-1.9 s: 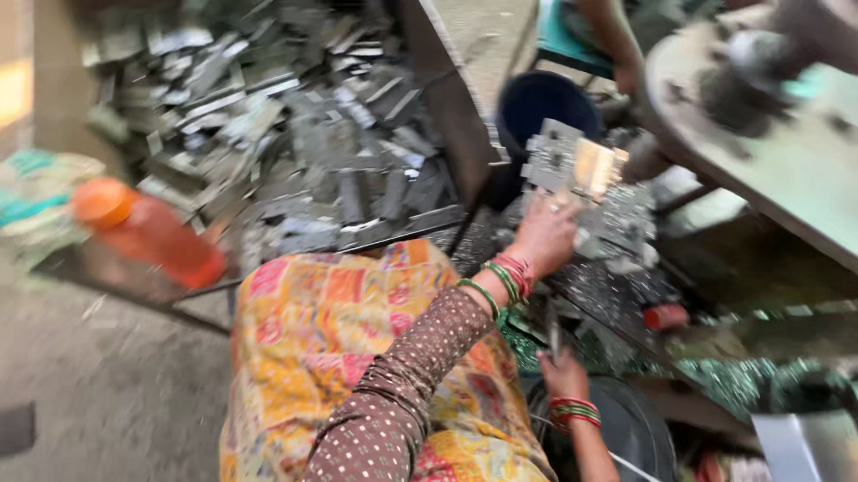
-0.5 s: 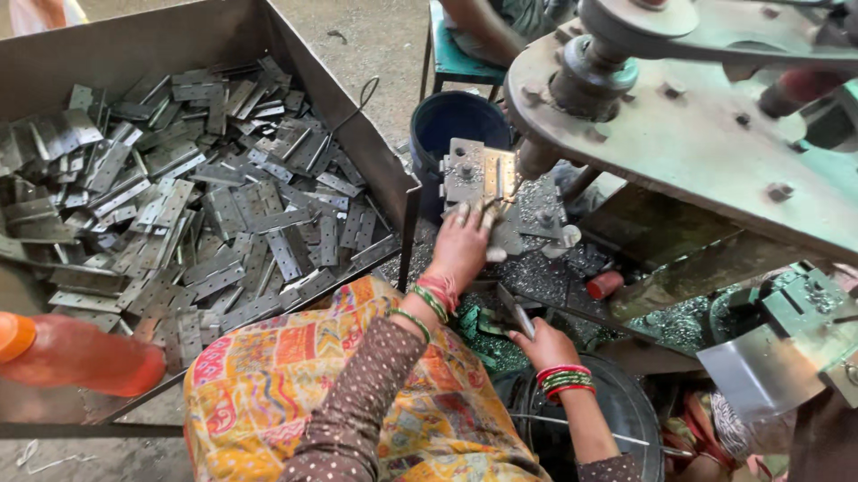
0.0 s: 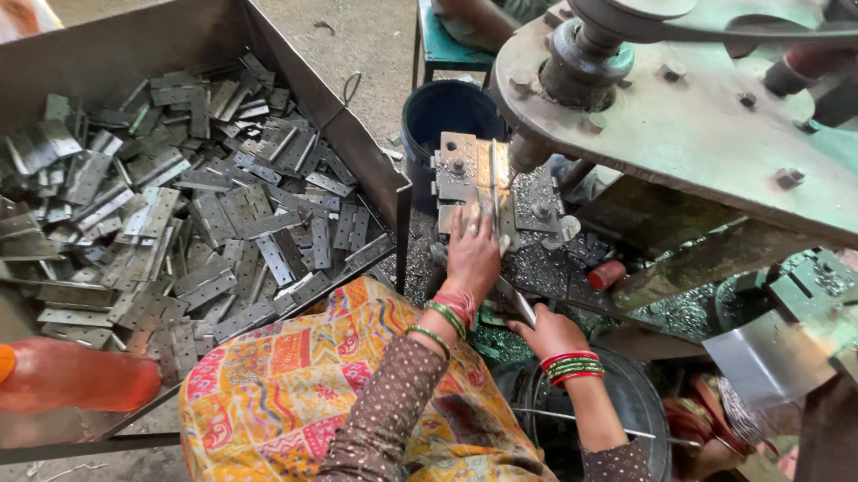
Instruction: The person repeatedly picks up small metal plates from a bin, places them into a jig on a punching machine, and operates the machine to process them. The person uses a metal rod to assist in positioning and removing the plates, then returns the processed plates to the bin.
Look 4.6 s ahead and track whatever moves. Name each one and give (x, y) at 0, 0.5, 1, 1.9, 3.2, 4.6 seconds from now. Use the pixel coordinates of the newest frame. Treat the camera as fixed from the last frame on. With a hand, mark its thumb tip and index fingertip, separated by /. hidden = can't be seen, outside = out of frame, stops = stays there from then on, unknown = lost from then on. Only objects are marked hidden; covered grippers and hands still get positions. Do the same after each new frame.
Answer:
metal lever handle: (523, 308) (511, 318) (509, 322) (506, 324) (508, 323) (525, 305)
steel hinge plate: (493, 165) (487, 159) (491, 149) (485, 141) hidden hidden
steel hinge plate: (493, 214) (491, 206) (495, 195) (491, 189) (490, 167) hidden
left hand: (490, 243)/(488, 221) (493, 233)/(487, 216) (494, 236)/(487, 226) (494, 225)/(482, 211) (487, 208)/(481, 215) (496, 244)/(497, 216)
right hand: (512, 324)/(539, 323) (504, 340)/(525, 340) (500, 342)/(517, 339) (501, 339)/(516, 341) (498, 340)/(515, 341) (515, 317)/(538, 318)

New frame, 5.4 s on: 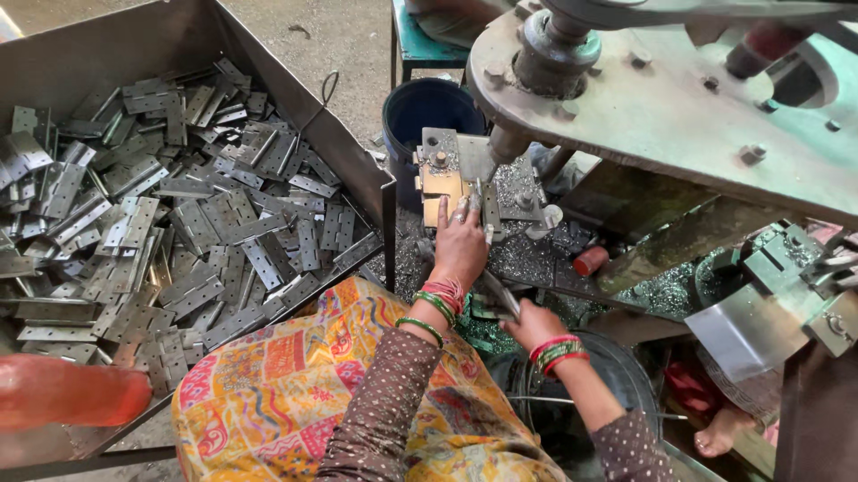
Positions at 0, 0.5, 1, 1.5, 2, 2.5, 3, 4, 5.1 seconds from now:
metal lever handle: (507, 300) (505, 318) (502, 318) (502, 314) (500, 317) (504, 327) (521, 298) (513, 307) (515, 303)
steel hinge plate: (481, 206) (483, 203) (479, 189) (474, 172) (477, 169) (479, 164) stops
steel hinge plate: hidden hidden hidden hidden hidden hidden hidden (439, 161) (483, 206)
left hand: (484, 232)/(474, 223) (482, 229)/(473, 230) (481, 223)/(474, 218) (473, 214)/(467, 216) (475, 211)/(470, 207) (483, 206)/(476, 199) (269, 280)/(267, 272) (440, 199)/(440, 185) (480, 227)/(475, 209)
right hand: (505, 325)/(525, 319) (499, 336)/(517, 331) (496, 335)/(514, 332) (495, 338)/(513, 339) (491, 338)/(505, 335) (498, 339)/(514, 340) (510, 314)/(534, 322) (505, 323)/(526, 323) (505, 319)/(529, 320)

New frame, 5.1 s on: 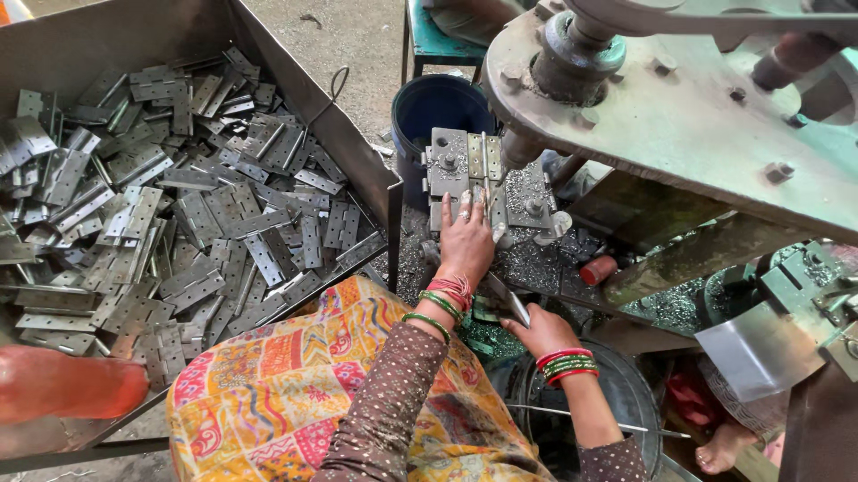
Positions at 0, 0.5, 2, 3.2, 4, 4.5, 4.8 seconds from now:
metal lever handle: (516, 307) (513, 312) (504, 327) (513, 310) (512, 318) (508, 316) (504, 326)
steel hinge plate: (488, 206) (488, 203) (483, 167) hidden hidden hidden hidden
steel hinge plate: hidden hidden hidden (482, 230) (491, 203) (487, 189) (486, 174)
left hand: (484, 228)/(480, 209) (483, 226)/(479, 211) (478, 207)/(478, 211) (484, 237)/(463, 204) (493, 226)/(481, 220) (486, 217)/(480, 211) (486, 209)/(478, 201)
right hand: (506, 323)/(529, 323) (503, 330)/(526, 331) (494, 343)/(514, 340) (503, 323)/(529, 323) (504, 339)/(527, 336) (500, 335)/(522, 336) (497, 338)/(514, 339)

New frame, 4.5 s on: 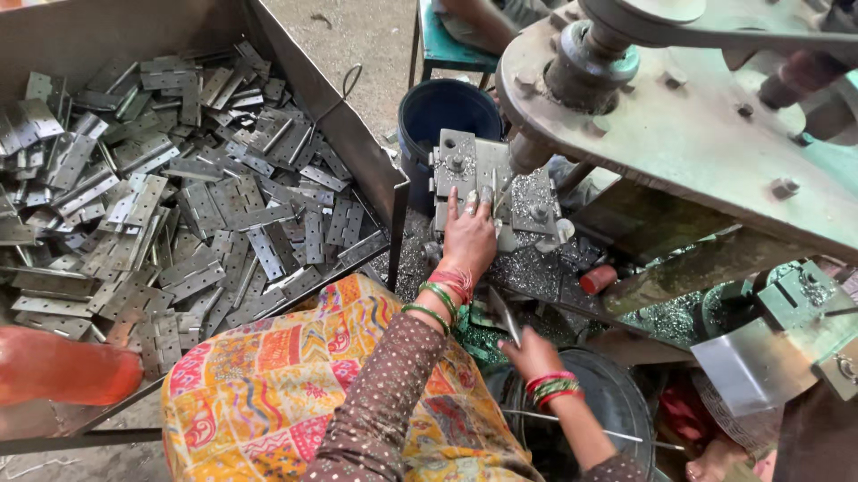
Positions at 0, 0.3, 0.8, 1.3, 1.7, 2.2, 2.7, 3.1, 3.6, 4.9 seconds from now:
metal lever handle: (508, 321) (503, 331) (512, 323) (532, 305) (527, 305) (520, 310) (515, 312) (511, 316) (517, 313) (505, 330)
steel hinge plate: (493, 193) (493, 178) (498, 167) (493, 161) (493, 161) (493, 161) (493, 161) (493, 159) (496, 147) hidden
steel hinge plate: hidden hidden hidden hidden (278, 230) (301, 241) (494, 217) (497, 207) (495, 193) (498, 166)
left hand: (492, 221)/(485, 215) (492, 213)/(484, 205) (490, 207)/(498, 193) (357, 242)/(343, 219) (282, 252)/(265, 202) (291, 249)/(300, 236) (499, 253)/(509, 237) (490, 235)/(486, 221) (490, 223)/(489, 209) (490, 205)/(489, 197)
right hand: (499, 340)/(521, 342) (496, 343)/(513, 344) (507, 341)/(526, 344) (522, 322)/(545, 328) (512, 321)/(535, 317) (507, 323)/(531, 322) (504, 329)/(527, 331) (503, 337)/(524, 340) (508, 341)/(531, 341) (500, 345)/(516, 347)

